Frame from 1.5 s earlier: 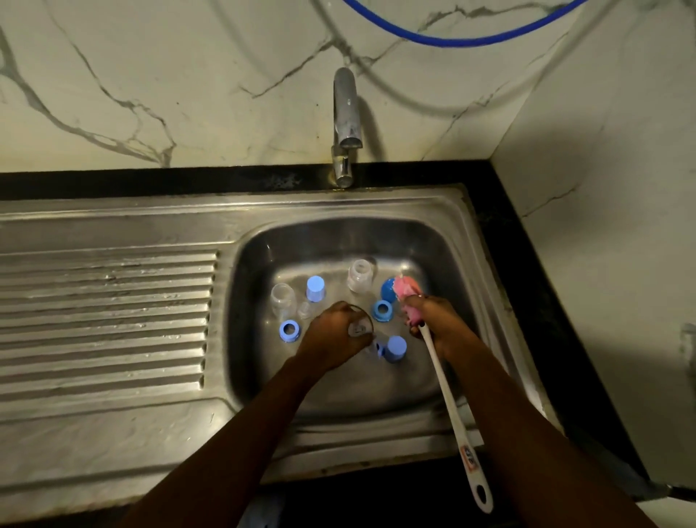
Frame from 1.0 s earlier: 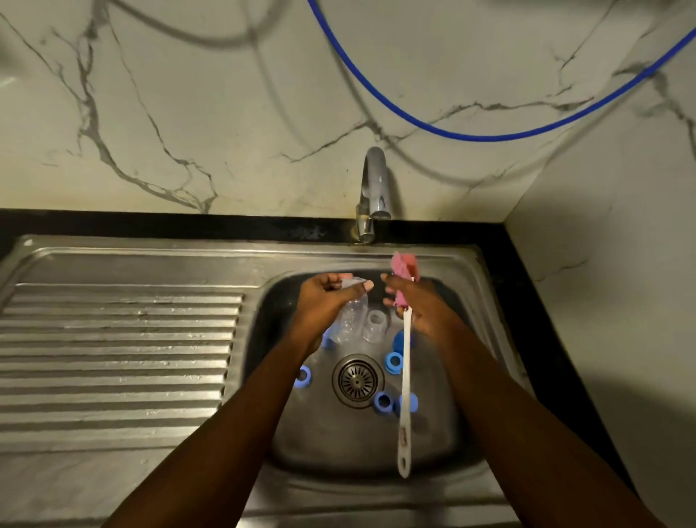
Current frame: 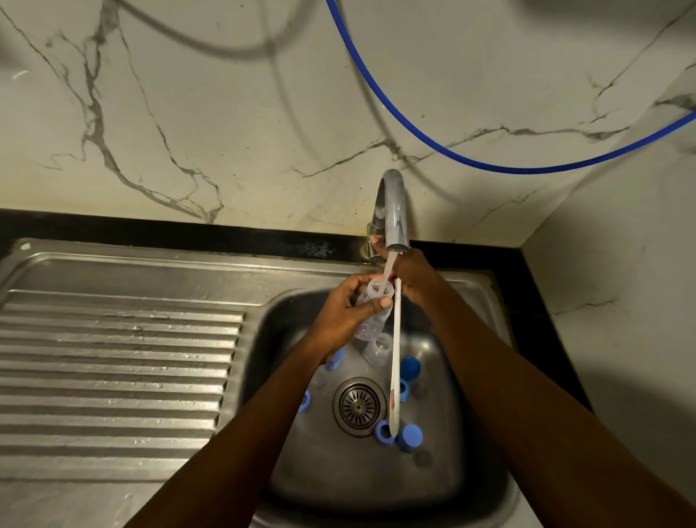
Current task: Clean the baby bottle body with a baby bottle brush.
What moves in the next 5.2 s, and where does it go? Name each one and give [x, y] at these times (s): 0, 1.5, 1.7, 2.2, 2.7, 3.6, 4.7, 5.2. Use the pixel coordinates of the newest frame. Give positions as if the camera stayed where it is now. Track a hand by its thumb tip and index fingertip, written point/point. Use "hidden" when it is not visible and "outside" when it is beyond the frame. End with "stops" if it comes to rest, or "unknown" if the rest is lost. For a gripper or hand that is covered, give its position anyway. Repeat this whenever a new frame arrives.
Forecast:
bottle brush with pink sponge and white handle: [396, 340] [434, 432] [385, 388] [510, 509] [494, 443] [461, 383] [440, 393] [443, 395]
clear baby bottle body: [373, 309] [337, 380] [338, 383] [333, 423] [337, 416] [343, 410] stops
left hand: [387, 299]/[382, 279] [354, 368]/[353, 355] [353, 417]/[346, 373] [329, 447]/[341, 410] [336, 448]/[345, 406] [352, 449]/[357, 412] [350, 433]/[360, 401] [344, 436]/[354, 404]
right hand: [376, 251]/[379, 255] [375, 364]/[384, 345] [366, 391]/[365, 367] [359, 463]/[360, 422] [385, 426]/[390, 410] [406, 371]/[399, 404] [396, 379]/[383, 406] [394, 380]/[383, 406]

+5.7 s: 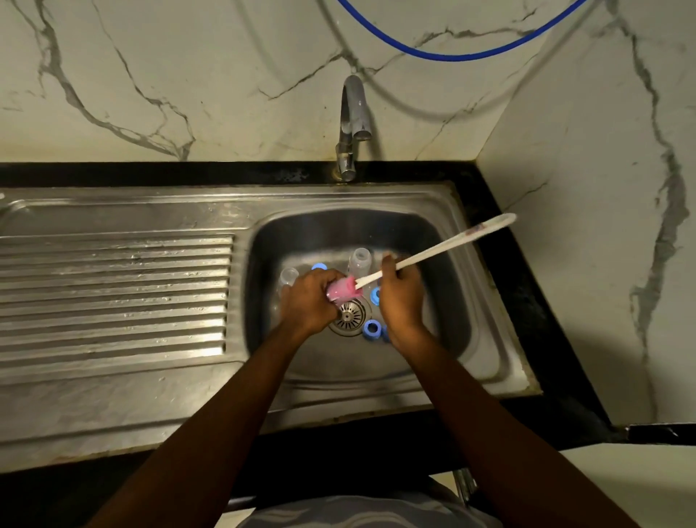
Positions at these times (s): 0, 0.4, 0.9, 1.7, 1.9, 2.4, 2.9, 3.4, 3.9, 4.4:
bottle brush with pink sponge and white handle: [421, 257] [404, 257] [401, 256] [406, 257] [417, 257] [428, 262] [432, 265] [406, 282] [371, 307] [382, 308]
clear baby bottle body: [338, 291] [327, 294] [335, 296] [338, 292] [343, 289] [343, 288] [336, 297] [327, 299] stops
left hand: [342, 310]/[346, 287] [334, 315]/[337, 287] [343, 317]/[347, 291] [343, 314]/[348, 287] [345, 309]/[349, 285] [344, 309]/[350, 282] [338, 320]/[343, 293] [323, 314]/[332, 294] [319, 310]/[331, 293] [306, 319]/[316, 279]
right hand: [384, 253]/[377, 270] [370, 257]/[366, 278] [369, 257]/[364, 278] [372, 258]/[368, 281] [381, 254]/[374, 275] [390, 255]/[381, 273] [400, 257]/[387, 276] [372, 283]/[380, 315] [360, 312]/[360, 291] [372, 301]/[374, 307]

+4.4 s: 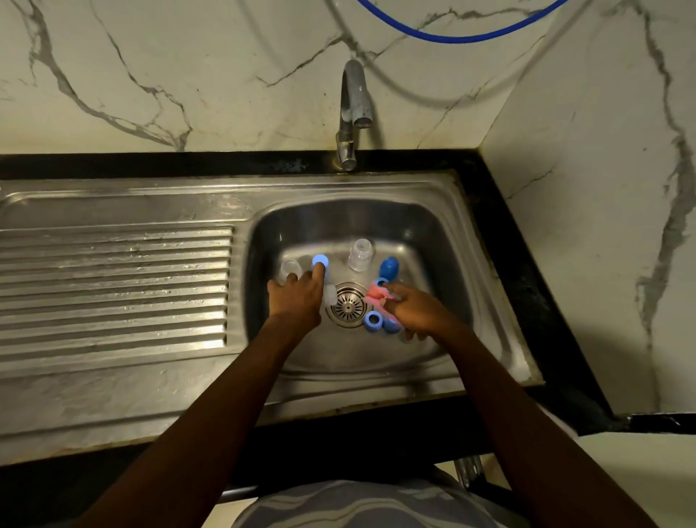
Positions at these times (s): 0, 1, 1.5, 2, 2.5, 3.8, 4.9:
bottle brush with pink sponge and white handle: [383, 299] [421, 358] [422, 366] [405, 357] [419, 353] [409, 352] [416, 351]
clear baby bottle body: [328, 295] [348, 302] [352, 297] [351, 295] stops
left hand: [306, 311]/[316, 270] [332, 264]/[363, 280] [332, 252]/[363, 259] [333, 251]/[363, 260] [346, 242]/[364, 258] [345, 233]/[376, 256] [341, 254]/[362, 262]
right hand: [373, 292]/[375, 299] [359, 259]/[362, 250] [353, 257]/[350, 252] [354, 256]/[353, 254] [372, 246]/[374, 242] [367, 253]/[365, 249] [354, 258]/[351, 248]

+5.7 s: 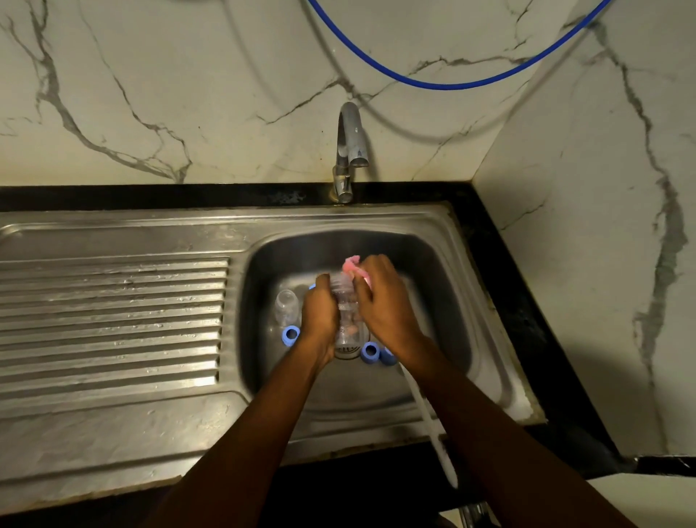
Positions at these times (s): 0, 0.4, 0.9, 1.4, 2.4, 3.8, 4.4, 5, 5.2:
bottle brush with pink sponge and white handle: [409, 377] [419, 387] [407, 367] [425, 382] [430, 399] [427, 391] [412, 381] [431, 406] [443, 413]
clear baby bottle body: [347, 319] [345, 322] [350, 305] [350, 320] [350, 328] [349, 326] [341, 317] [347, 325] [346, 328]
left hand: [328, 275]/[355, 283] [327, 280]/[350, 288] [331, 260]/[355, 277] [336, 278]/[360, 287] [342, 277]/[365, 289] [336, 281]/[360, 289] [347, 270]/[362, 287] [336, 283]/[360, 293] [336, 279]/[357, 288]
right hand: [353, 279]/[353, 274] [346, 286]/[344, 284] [366, 260]/[372, 269] [354, 283]/[350, 279] [346, 291]/[343, 285] [352, 291]/[347, 284] [370, 270]/[375, 277] [352, 293]/[349, 277] [345, 304]/[340, 279]

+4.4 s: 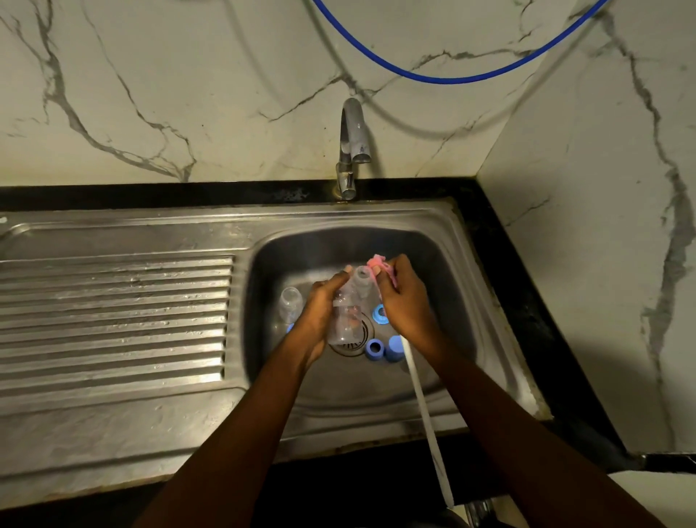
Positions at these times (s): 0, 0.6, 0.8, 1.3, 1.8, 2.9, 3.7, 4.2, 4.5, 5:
bottle brush with pink sponge and white handle: [415, 378] [435, 403] [447, 410] [418, 382] [432, 385] [430, 385] [426, 379] [465, 386] [451, 402] [442, 404]
clear baby bottle body: [345, 315] [350, 322] [349, 325] [351, 309] [355, 323] [353, 318] [356, 321] [361, 324] [364, 347] [356, 358]
left hand: [350, 268]/[365, 284] [340, 281]/[364, 290] [339, 277]/[361, 286] [335, 256]/[363, 278] [351, 281]/[372, 295] [355, 258]/[379, 279] [350, 274]/[374, 278] [374, 326]/[368, 320] [379, 364]/[367, 344] [374, 379]/[358, 345]
right hand: [373, 267]/[379, 274] [356, 290]/[352, 274] [349, 301]/[343, 276] [366, 274]/[369, 272] [359, 289]/[357, 279] [382, 269]/[388, 274] [362, 284]/[359, 281] [409, 300]/[394, 309] [396, 324]/[393, 328] [387, 322]/[387, 327]

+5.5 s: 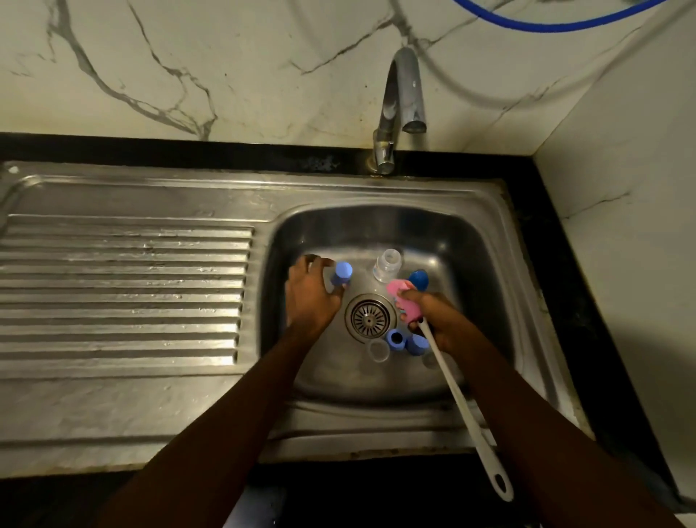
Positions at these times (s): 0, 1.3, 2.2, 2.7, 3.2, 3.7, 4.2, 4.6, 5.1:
bottle brush with pink sponge and white handle: [450, 381] [412, 249] [410, 245] [418, 247] [435, 251] [407, 245] [520, 337] [536, 358] [523, 321]
clear baby bottle body: [312, 272] [380, 210] [386, 212] [383, 213] [377, 211] [358, 253] [356, 307] [356, 312] [363, 318]
left hand: [340, 287]/[329, 264] [396, 232]/[391, 202] [403, 233]/[395, 208] [401, 231]/[390, 209] [395, 230]/[383, 205] [377, 266]/[364, 247] [374, 326]/[369, 289] [379, 326]/[373, 289] [382, 337]/[380, 297]
right hand: [400, 290]/[397, 302] [392, 145]/[391, 160] [373, 151]/[388, 156] [373, 149]/[389, 156] [388, 150]/[401, 164] [388, 248]/[388, 233] [380, 311]/[370, 309] [383, 333]/[373, 315] [381, 322]/[393, 296]

